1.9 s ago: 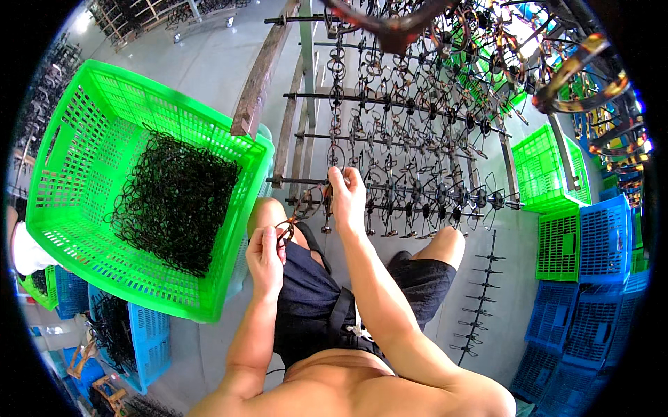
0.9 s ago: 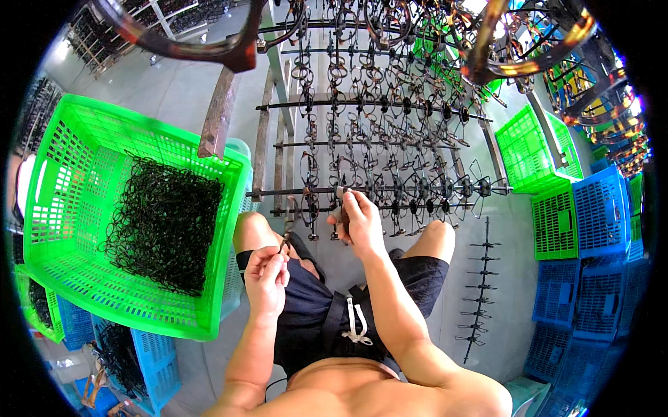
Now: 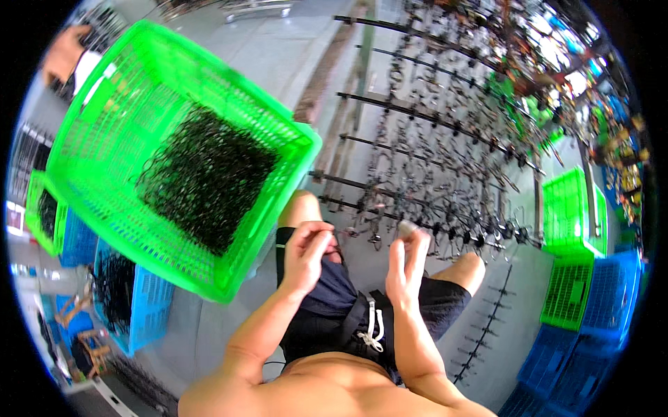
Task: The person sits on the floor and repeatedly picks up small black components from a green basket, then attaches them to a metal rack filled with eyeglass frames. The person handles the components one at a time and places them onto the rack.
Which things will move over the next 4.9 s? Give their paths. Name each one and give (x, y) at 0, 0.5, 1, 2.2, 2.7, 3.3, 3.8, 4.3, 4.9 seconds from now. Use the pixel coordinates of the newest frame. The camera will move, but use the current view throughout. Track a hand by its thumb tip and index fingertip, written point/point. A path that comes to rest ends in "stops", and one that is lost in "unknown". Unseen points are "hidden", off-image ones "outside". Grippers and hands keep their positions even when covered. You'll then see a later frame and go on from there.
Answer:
tortoiseshell eyeglass frame: (395, 231) (435, 235) (446, 227) hidden hidden hidden hidden hidden hidden
tortoiseshell eyeglass frame: hidden hidden hidden hidden (456, 240) (463, 220) (460, 220) hidden hidden
tortoiseshell eyeglass frame: hidden hidden hidden hidden hidden (381, 261) (398, 260) (436, 259) (487, 228)
tortoiseshell eyeglass frame: hidden hidden hidden (246, 207) (355, 269) (343, 265) (354, 258) (409, 272) (408, 274)
left hand: (327, 235)/(331, 229) (265, 184)/(253, 182) (257, 197)/(251, 202) (243, 196)/(249, 192) (360, 279)/(366, 260) (353, 264)/(354, 259) (370, 260)/(373, 255) (425, 266)/(426, 259) (420, 242)/(415, 245)
right hand: (390, 241)/(398, 226) (445, 233)/(438, 223) (448, 219)/(448, 217) (427, 215)/(445, 208) (456, 246)/(453, 235) (469, 220)/(467, 217) (472, 213)/(469, 212) (451, 274)/(458, 249) (491, 224)/(490, 222)

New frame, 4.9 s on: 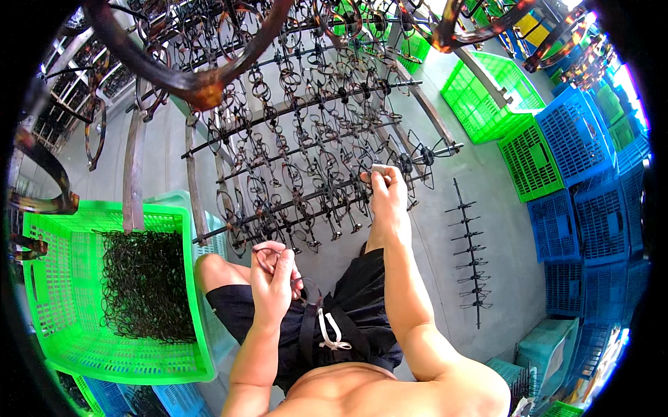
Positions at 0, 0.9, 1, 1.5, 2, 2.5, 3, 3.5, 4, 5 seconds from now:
tortoiseshell eyeglass frame: (297, 284) (323, 242) (322, 235) (404, 165) (398, 167) hidden hidden hidden hidden hidden
tortoiseshell eyeglass frame: hidden hidden hidden hidden hidden hidden hidden hidden (198, 268) (433, 191)
tortoiseshell eyeglass frame: hidden hidden hidden hidden hidden (141, 309) (161, 313) (108, 316) (191, 285) (366, 267)
left hand: (287, 251)/(288, 255) (286, 213)/(306, 219) (293, 216)/(313, 220) (176, 291)/(166, 294) (179, 310)/(170, 305) (147, 311)/(145, 309) (159, 314)/(155, 308) (106, 314)/(103, 312) (191, 295)/(186, 290) (375, 278)/(373, 260)
right hand: (374, 173)/(374, 171) (366, 192)/(375, 180) (347, 232)/(342, 220) (404, 161)/(406, 158) (403, 150)/(402, 153) (337, 213)/(349, 195) (263, 300)/(259, 292) (262, 303)/(258, 297) (246, 317)/(229, 279) (430, 199)/(426, 189)

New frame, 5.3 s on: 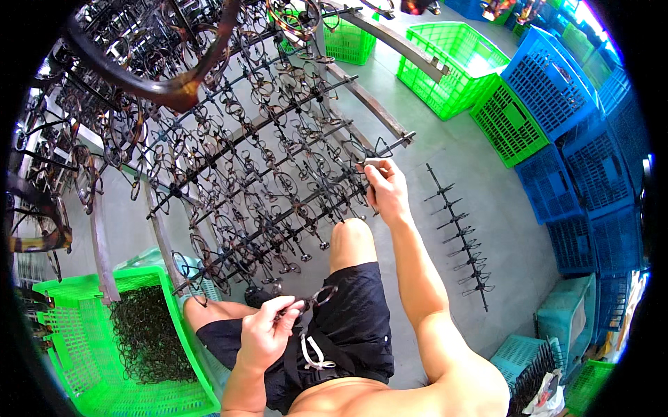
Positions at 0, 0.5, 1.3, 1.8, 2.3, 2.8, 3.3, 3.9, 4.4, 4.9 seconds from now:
tortoiseshell eyeglass frame: (313, 298) (323, 265) (291, 263) (388, 154) (387, 157) hidden hidden hidden hidden hidden
tortoiseshell eyeglass frame: (292, 308) (278, 285) (267, 288) (262, 319) (267, 314) (245, 310) (229, 317) (206, 304) (212, 287) (209, 284)
left hand: (293, 309)/(288, 300) (265, 275)/(277, 265) (260, 279)/(268, 273) (262, 314)/(267, 306) (248, 318)/(248, 310) (238, 331)/(227, 316) (226, 326)/(218, 318) (227, 329)/(221, 319) (171, 322)/(171, 320) (190, 326)/(185, 327)
right hand: (369, 168)/(368, 164) (360, 160)/(360, 159) (323, 248)/(312, 236) (392, 144)/(391, 140) (391, 140)/(388, 142) (393, 130)/(393, 142) (405, 178)/(405, 176) (378, 208)/(393, 201) (206, 278)/(205, 263) (203, 274)/(203, 269)

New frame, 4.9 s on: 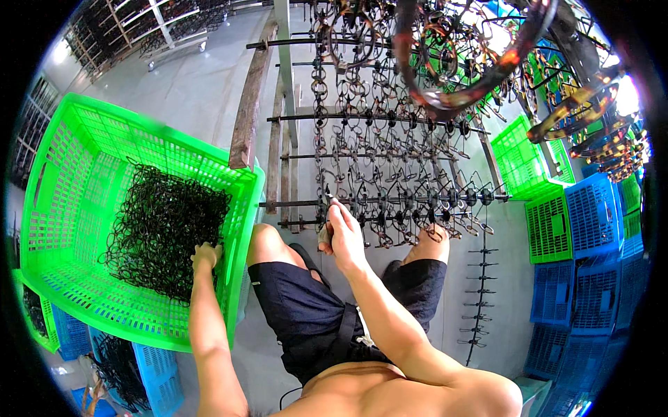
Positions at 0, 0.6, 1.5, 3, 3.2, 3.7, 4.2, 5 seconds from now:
tortoiseshell eyeglass frame: hidden hidden (233, 263) (363, 226) (360, 213) (362, 211) hidden hidden
tortoiseshell eyeglass frame: hidden hidden hidden hidden hidden (250, 247) (304, 275) (390, 211)
tortoiseshell eyeglass frame: hidden (177, 233) (206, 258) (211, 268) (203, 271) (213, 282) (264, 282) (303, 271)
left hand: (219, 247)/(207, 245) (183, 235)/(177, 230) (217, 250)/(211, 246) (222, 264)/(215, 260) (211, 263)/(203, 256) (221, 277)/(203, 267) (273, 271)/(272, 263) (308, 262)/(311, 258)
right hand: (334, 204)/(325, 200) (329, 204)/(320, 209) (256, 256)/(248, 231) (364, 217)/(366, 211) (369, 205)/(369, 204) (367, 197)/(369, 198) (329, 287)/(322, 269) (398, 197)/(397, 200)

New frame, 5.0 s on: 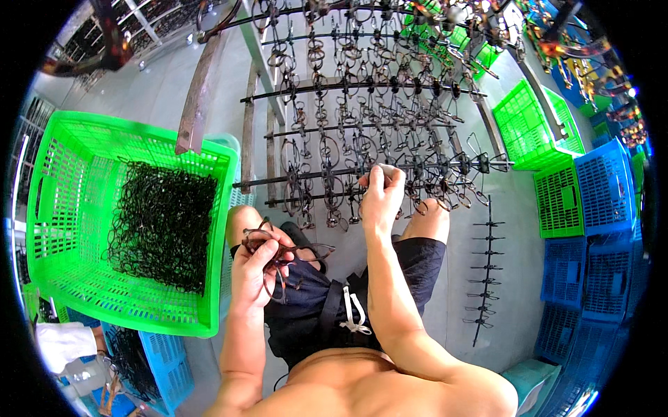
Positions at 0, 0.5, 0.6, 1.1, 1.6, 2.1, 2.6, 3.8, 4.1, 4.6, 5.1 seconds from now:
tortoiseshell eyeglass frame: (305, 251) (311, 247) (312, 249) (322, 252) (390, 217) (399, 185) hidden hidden hidden hidden hidden
tortoiseshell eyeglass frame: hidden hidden hidden hidden hidden hidden hidden (386, 253) (408, 211) (434, 179) hidden
tortoiseshell eyeglass frame: (266, 250) (275, 243) (286, 245) (275, 254) (345, 247) (306, 246) (312, 251) (328, 272) (370, 260) (352, 247) (376, 242)
left hand: (271, 241)/(274, 237) (292, 252)/(282, 222) (303, 253)/(288, 216) (299, 259)/(285, 247) (358, 248)/(353, 239) (315, 258)/(320, 234) (306, 240)/(317, 230) (342, 277)/(355, 274) (382, 257)/(385, 248) (359, 249)/(367, 236) (369, 254)/(368, 244)
right hand: (376, 166)/(376, 169) (339, 227)/(346, 207) (321, 252)/(322, 237) (349, 250)/(351, 239) (399, 213)/(393, 210) (409, 171)/(408, 172) (408, 168)/(415, 166) (406, 220)/(406, 206) (406, 230)/(407, 213) (438, 167)/(438, 167) (437, 169)/(442, 165)

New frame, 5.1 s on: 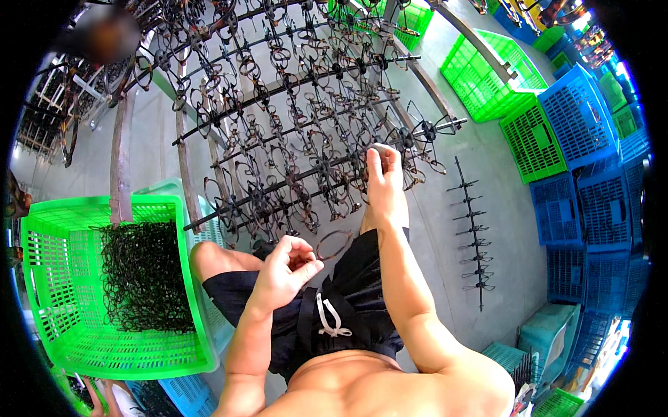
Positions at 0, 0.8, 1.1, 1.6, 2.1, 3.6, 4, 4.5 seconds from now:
tortoiseshell eyeglass frame: (322, 250) (407, 153) (404, 153) hidden hidden hidden hidden hidden
bunch of tortoiseshell eyeglass frames: hidden hidden hidden (153, 287) (185, 272) (318, 282) (300, 268) (296, 262)
tortoiseshell eyeglass frame: hidden hidden hidden hidden (227, 286) (349, 218) (434, 154) (420, 131)
left hand: (318, 264)/(314, 254) (173, 281)/(165, 283) (185, 280)/(172, 279) (140, 273)/(140, 270) (197, 270)/(195, 259) (333, 266)/(320, 254) (316, 266)/(310, 253) (308, 263)/(303, 248)
right hand: (370, 156)/(375, 150) (409, 139)/(408, 142) (407, 132)/(411, 139) (404, 135)/(416, 128) (237, 288)/(235, 274) (334, 246)/(330, 228) (439, 145)/(432, 145) (427, 130)/(426, 130)

